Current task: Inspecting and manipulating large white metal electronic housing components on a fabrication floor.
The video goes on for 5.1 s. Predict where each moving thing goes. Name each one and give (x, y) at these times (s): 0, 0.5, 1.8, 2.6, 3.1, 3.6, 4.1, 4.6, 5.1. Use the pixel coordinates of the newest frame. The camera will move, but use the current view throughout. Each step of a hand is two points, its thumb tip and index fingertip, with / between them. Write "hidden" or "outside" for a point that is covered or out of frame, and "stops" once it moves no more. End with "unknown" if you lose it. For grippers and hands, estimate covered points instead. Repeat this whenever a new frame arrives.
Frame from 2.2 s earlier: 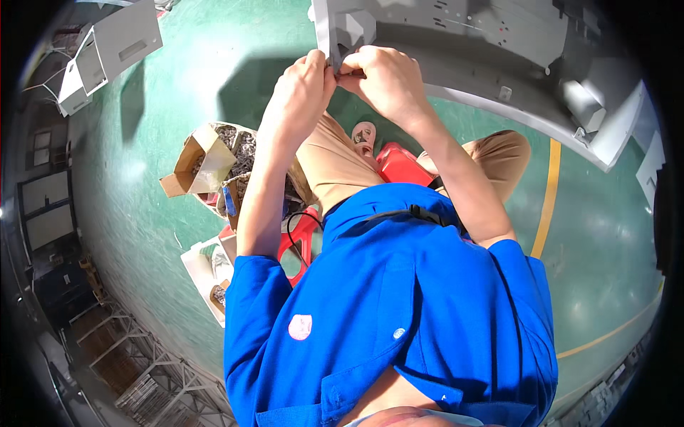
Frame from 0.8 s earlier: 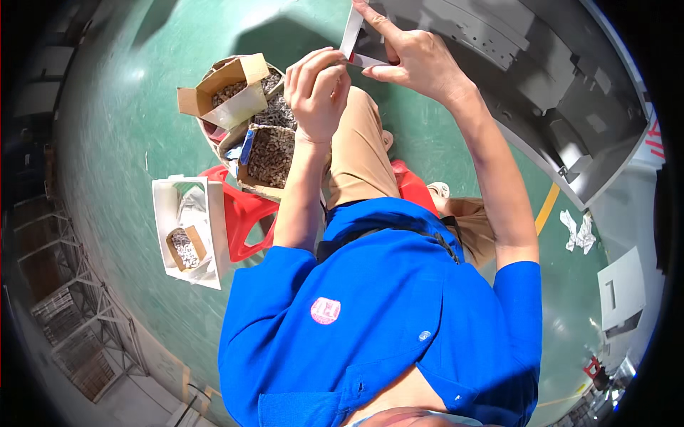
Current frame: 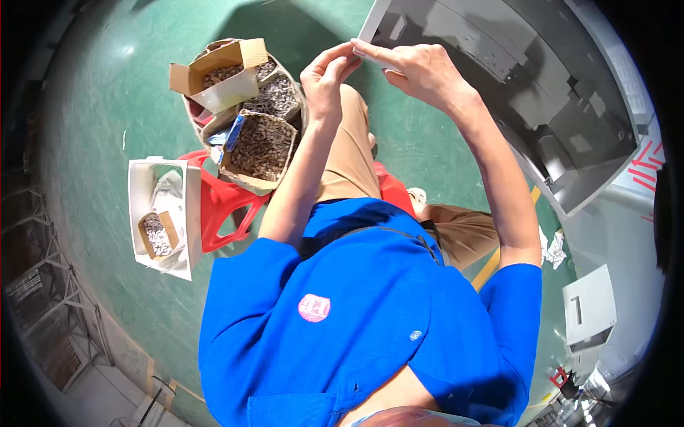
large white metal housing: (513, 80) (526, 79) (510, 26) (487, 7) outside outside outside outside outside
left hand: (342, 56)/(351, 43) (379, 38)/(378, 29) (429, 58)/(449, 44) (491, 104)/(507, 99) (470, 102)/(487, 95) (438, 54)/(453, 50) (390, 69)/(388, 40) (357, 125)/(351, 102) (349, 110)/(350, 91)
right hand: (396, 68)/(356, 43) (403, 75)/(384, 56) (556, 118)/(559, 113) (532, 126)/(531, 119) (533, 89)/(578, 86) (566, 27)/(595, 34) outside (517, 80)/(518, 80) (463, 220)/(462, 222)

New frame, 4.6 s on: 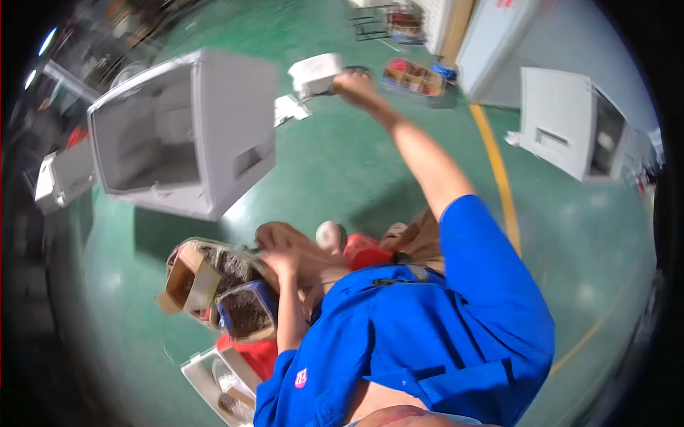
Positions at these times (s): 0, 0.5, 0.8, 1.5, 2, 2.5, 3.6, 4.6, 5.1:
large white metal housing: (572, 125) (572, 125) (572, 125) (558, 111) (548, 113) (543, 125) (541, 117) (515, 108) (509, 111)
left hand: (293, 239)/(275, 228) (281, 233)/(270, 221) (278, 235)/(271, 224) (278, 239)/(271, 230) (281, 238)/(274, 228) (282, 237)/(274, 228) (281, 239)/(273, 228) (281, 237)/(270, 227) (282, 232)/(273, 222)
right hand: (339, 91)/(342, 88) (429, 214)/(431, 214) (420, 205)/(420, 204) (562, 59)/(561, 57) (551, 49)/(549, 51) (541, 109)/(547, 119) (494, 141)/(500, 134) (541, 151)/(561, 141) (567, 179)/(578, 172)

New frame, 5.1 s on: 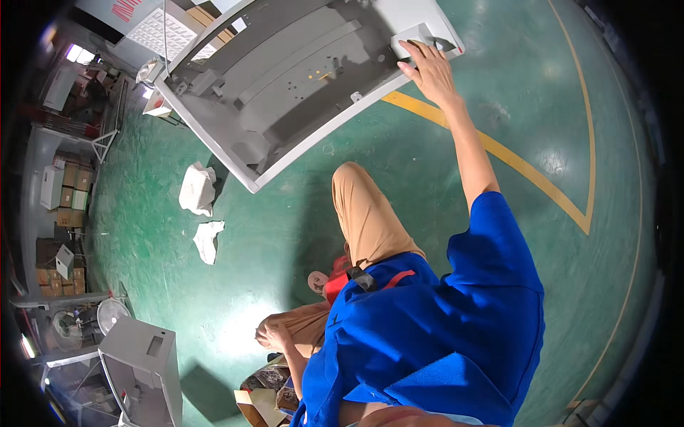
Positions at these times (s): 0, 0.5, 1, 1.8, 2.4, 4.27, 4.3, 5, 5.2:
large white metal housing: (305, 77) (291, 85) (287, 90) (300, 91) (290, 99) (266, 112) (265, 113) (270, 118) (265, 127)
left hand: (277, 322)/(266, 321) (309, 224)/(313, 214) (399, 95)/(400, 83) (438, 82)/(429, 82) (424, 79)/(423, 80) (390, 59)/(380, 62) (390, 61)/(381, 63) (392, 75)/(384, 77) (388, 82)/(382, 83)
right hand: (400, 64)/(404, 43) (394, 76)/(399, 56) (431, 75)/(429, 75) (449, 69)/(453, 73) (437, 74)/(439, 75) (369, 30)/(378, 33) (361, 22)/(369, 26) (376, 63)/(387, 62) (387, 84)/(390, 82)

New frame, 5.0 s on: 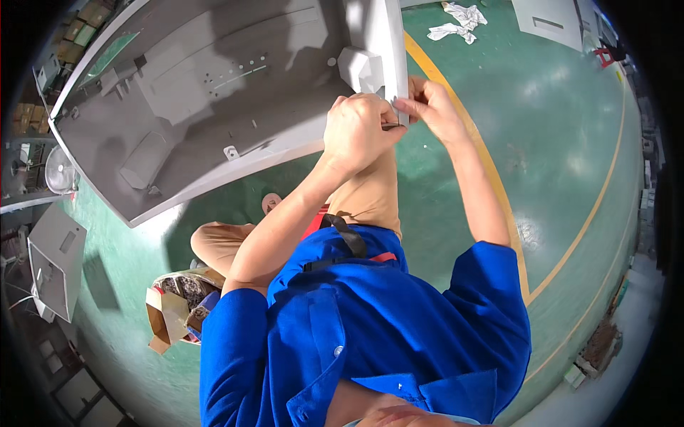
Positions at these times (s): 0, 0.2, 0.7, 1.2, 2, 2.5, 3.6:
large white metal housing: (230, 91) (220, 98) (208, 113) (204, 111) (191, 124) (179, 131) (158, 138)
left hand: (397, 129)/(385, 124) (386, 134)/(378, 128) (352, 153)/(345, 147) (236, 184)/(223, 167) (145, 276)/(141, 260) (145, 284)/(139, 269) (224, 231)/(203, 229)
right hand: (391, 99)/(409, 104) (386, 130)/(394, 128) (355, 147)/(367, 142) (358, 121)/(362, 129) (365, 74)/(364, 67) (339, 71)/(335, 69) (376, 122)/(380, 103)

